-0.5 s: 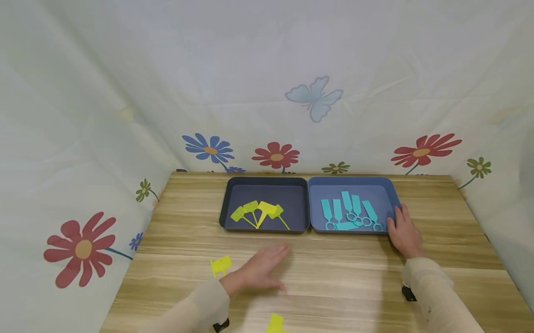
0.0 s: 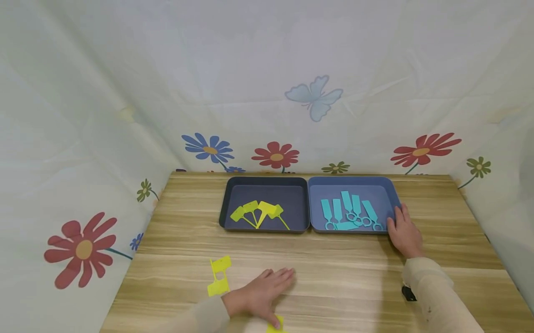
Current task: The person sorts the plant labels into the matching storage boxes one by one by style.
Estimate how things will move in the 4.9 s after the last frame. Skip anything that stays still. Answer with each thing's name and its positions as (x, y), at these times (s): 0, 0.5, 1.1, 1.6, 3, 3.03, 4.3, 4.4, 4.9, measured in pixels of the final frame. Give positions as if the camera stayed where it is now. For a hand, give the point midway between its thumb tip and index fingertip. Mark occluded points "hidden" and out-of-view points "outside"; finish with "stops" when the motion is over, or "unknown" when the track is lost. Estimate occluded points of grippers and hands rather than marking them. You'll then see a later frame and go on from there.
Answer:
yellow T-shaped plant label: (277, 325) (277, 321) (277, 308) (275, 300) (275, 294) (275, 294) (273, 268) (272, 265) (270, 251)
left hand: (283, 296) (280, 305) (274, 293) (270, 290) (269, 290) (269, 290) (268, 259) (267, 255) (266, 239)

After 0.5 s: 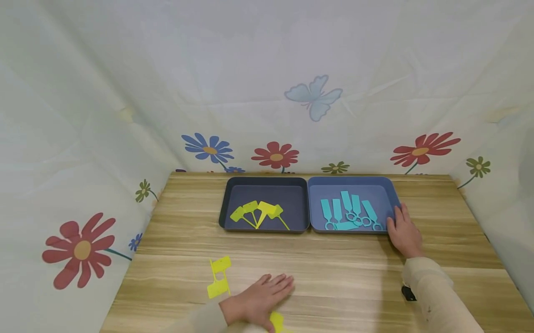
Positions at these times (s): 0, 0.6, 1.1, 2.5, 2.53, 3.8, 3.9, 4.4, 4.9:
yellow T-shaped plant label: (277, 322) (277, 308) (275, 301) (275, 295) (275, 295) (273, 268) (272, 265) (270, 252) (266, 233)
left hand: (280, 305) (274, 294) (270, 291) (269, 290) (269, 290) (268, 259) (267, 256) (266, 239) (262, 220)

